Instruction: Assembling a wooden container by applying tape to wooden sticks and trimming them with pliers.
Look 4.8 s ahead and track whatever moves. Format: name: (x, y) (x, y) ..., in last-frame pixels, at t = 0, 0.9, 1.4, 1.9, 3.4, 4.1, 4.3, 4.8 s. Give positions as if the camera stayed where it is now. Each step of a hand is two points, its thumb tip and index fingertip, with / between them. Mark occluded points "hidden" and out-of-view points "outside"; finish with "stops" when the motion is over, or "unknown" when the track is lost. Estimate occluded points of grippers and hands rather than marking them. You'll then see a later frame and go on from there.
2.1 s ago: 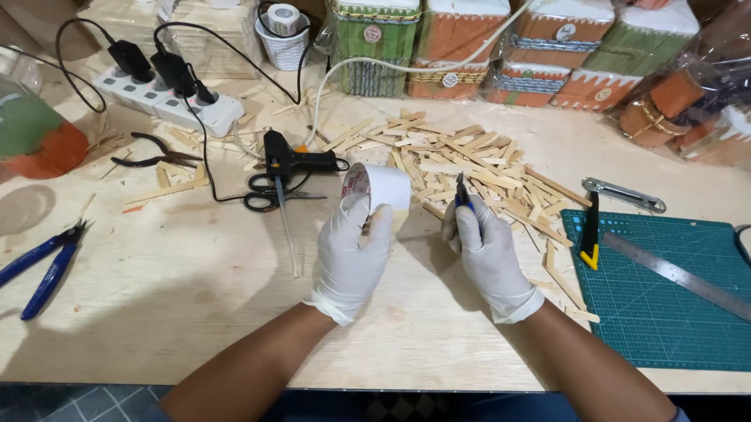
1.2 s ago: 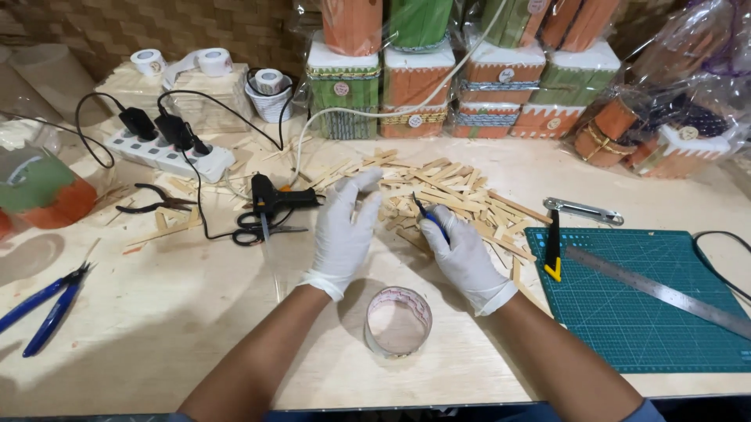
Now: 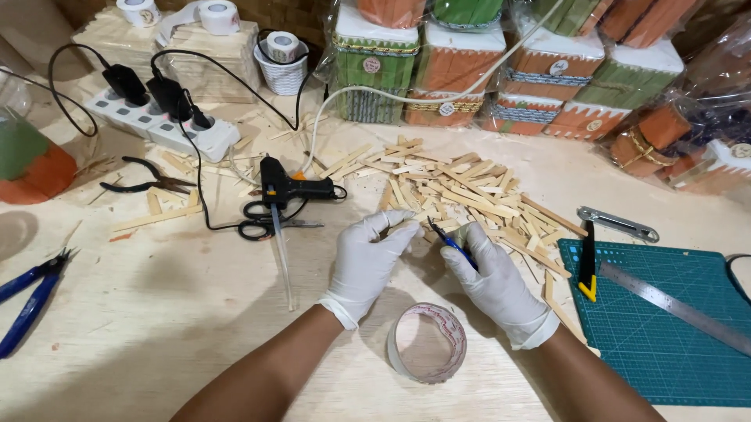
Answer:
blue-handled cutting pliers: (449, 241) (446, 249) (441, 246) (442, 248) (438, 248) (445, 255) (452, 262) (457, 263)
short wooden stick piece: (410, 222) (405, 228) (405, 229) (406, 231) (408, 231) (412, 236) (418, 243) (421, 244)
left hand: (421, 225)/(416, 211) (418, 231)/(415, 217) (415, 231)/(416, 217) (422, 235)/(423, 223) (418, 238)/(420, 221) (421, 241)/(423, 227) (430, 247)/(431, 234) (437, 244)/(437, 236)
right hand: (443, 252)/(457, 252) (439, 256)/(437, 252) (448, 259)/(431, 249) (443, 256)/(439, 260) (447, 258)/(432, 258) (440, 260)/(442, 263) stops

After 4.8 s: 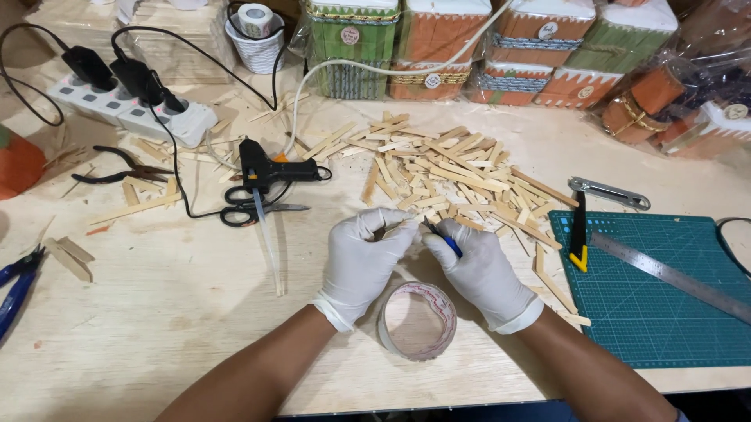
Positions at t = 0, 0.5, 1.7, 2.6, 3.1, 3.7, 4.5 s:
blue-handled cutting pliers: (446, 240) (440, 236) (473, 204) (437, 231) (437, 230) (438, 231) (441, 235)
short wooden stick piece: (406, 223) (400, 217) (420, 220) (391, 208) (394, 208) (394, 211) (396, 216)
left hand: (422, 222)/(422, 214) (413, 217)/(416, 212) (431, 228)/(425, 209) (400, 204)/(401, 198) (407, 211)/(409, 202) (416, 212)/(416, 207) (422, 219)/(423, 216)
right hand: (426, 238)/(435, 244) (421, 239)/(431, 232) (432, 215)/(444, 204) (427, 237)/(440, 234) (428, 234)/(443, 233) (424, 236)/(429, 226) (422, 237)/(430, 239)

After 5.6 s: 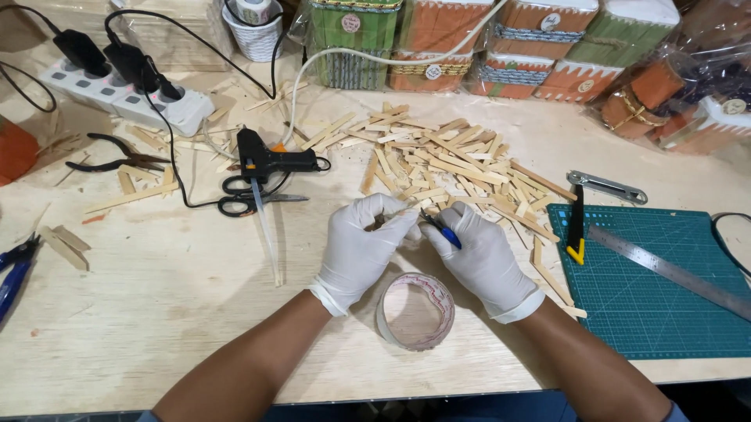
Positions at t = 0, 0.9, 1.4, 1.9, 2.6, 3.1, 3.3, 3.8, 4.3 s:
blue-handled cutting pliers: (444, 231) (437, 226) (442, 229) (439, 227) (459, 203) (459, 203) (456, 205) (445, 208) (436, 222)
short wooden stick piece: (404, 213) (397, 205) (399, 212) (397, 209) (423, 213) (421, 213) (421, 219) (401, 186) (402, 192)
left hand: (426, 213)/(423, 217) (417, 210)/(416, 204) (424, 217)/(426, 214) (420, 214)/(422, 216) (418, 221)/(426, 207) (426, 216)/(425, 208) (429, 223)/(434, 212) (401, 193)/(403, 185) (404, 199)/(403, 189)
right hand: (424, 226)/(439, 227) (426, 231)/(438, 220) (425, 231)/(435, 232) (420, 227)/(431, 229) (433, 209)/(431, 217) (432, 211)/(433, 218) (431, 212)/(430, 220) (434, 217)/(441, 212) (428, 225)/(436, 225)

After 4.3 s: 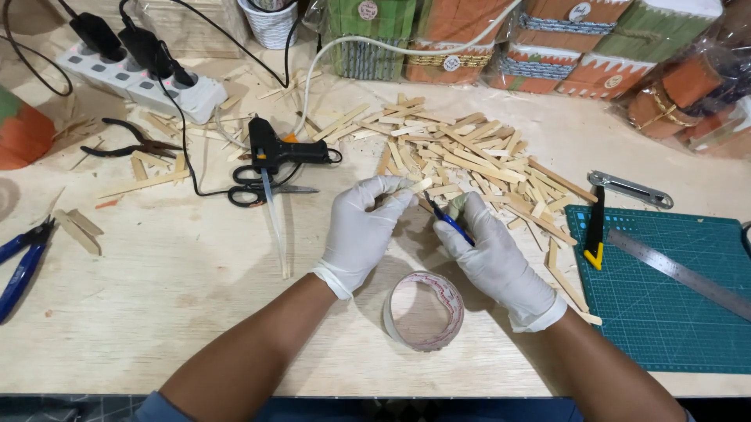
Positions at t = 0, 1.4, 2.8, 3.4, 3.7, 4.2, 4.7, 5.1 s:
short wooden stick piece: (414, 189) (410, 199) (421, 203) (421, 209) (412, 200) stops
left hand: (416, 195)/(415, 185) (420, 204)/(423, 194) (429, 204)/(420, 195) (430, 209)/(423, 198) (423, 202)/(416, 192) stops

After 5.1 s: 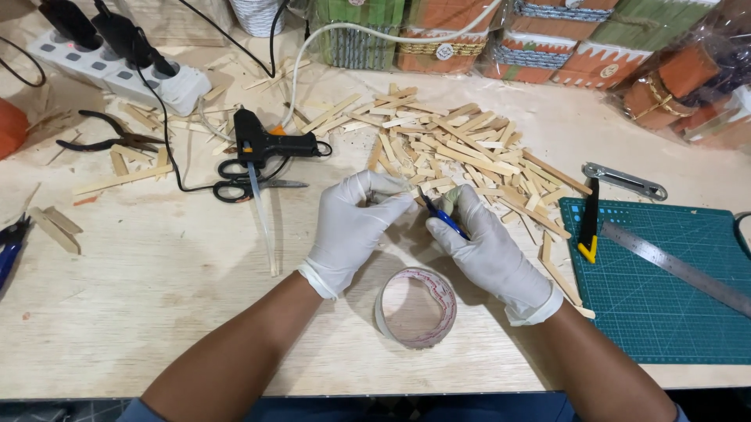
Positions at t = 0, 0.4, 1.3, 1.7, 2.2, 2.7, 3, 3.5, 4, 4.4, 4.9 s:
blue-handled cutting pliers: (441, 217) (442, 217) (446, 222) (443, 219) (460, 203) (457, 206) (458, 203) (450, 221) (448, 232) stops
short wooden stick piece: (407, 193) (408, 193) (411, 201) (406, 201) (403, 190) (394, 174) (397, 174) (403, 173) (421, 204) (427, 196) (416, 204)
left hand: (420, 198)/(410, 188) (421, 199)/(411, 190) (423, 204)/(413, 196) (415, 200)/(407, 191) (414, 193)/(409, 176) (377, 178)/(388, 153) (378, 181)/(387, 155) (384, 179)/(389, 164) (414, 199)/(412, 185) (423, 200)/(418, 178) (418, 192)/(410, 187)
right hand: (431, 221)/(443, 218) (428, 219)/(433, 202) (426, 220)/(438, 233) (422, 213)/(436, 226) (442, 216)/(460, 193) (450, 220)/(447, 172) (450, 218)/(451, 180) (437, 238)/(436, 208) (436, 213)/(439, 207) (441, 200)/(443, 196) (459, 180)/(459, 188)

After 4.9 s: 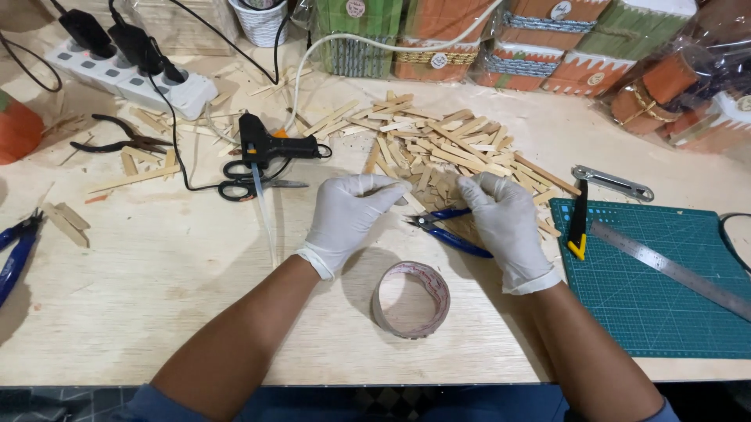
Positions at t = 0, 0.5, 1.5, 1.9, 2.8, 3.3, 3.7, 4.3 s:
blue-handled cutting pliers: (444, 227) (444, 227) (455, 209) (462, 196) (430, 197) stops
short wooden stick piece: (412, 200) (413, 205) (383, 176) (391, 175) (402, 184) stops
left hand: (414, 188)/(406, 184) (413, 195)/(408, 187) (382, 178)/(381, 175) (386, 180)/(395, 178) (405, 190)/(411, 188) stops
right hand: (453, 178)/(453, 187) (422, 213)/(422, 209) (445, 237)/(477, 195) (455, 219)/(487, 198) (437, 204)/(429, 208) (438, 208)/(433, 215) (437, 211)/(430, 216) (438, 211)/(431, 221)

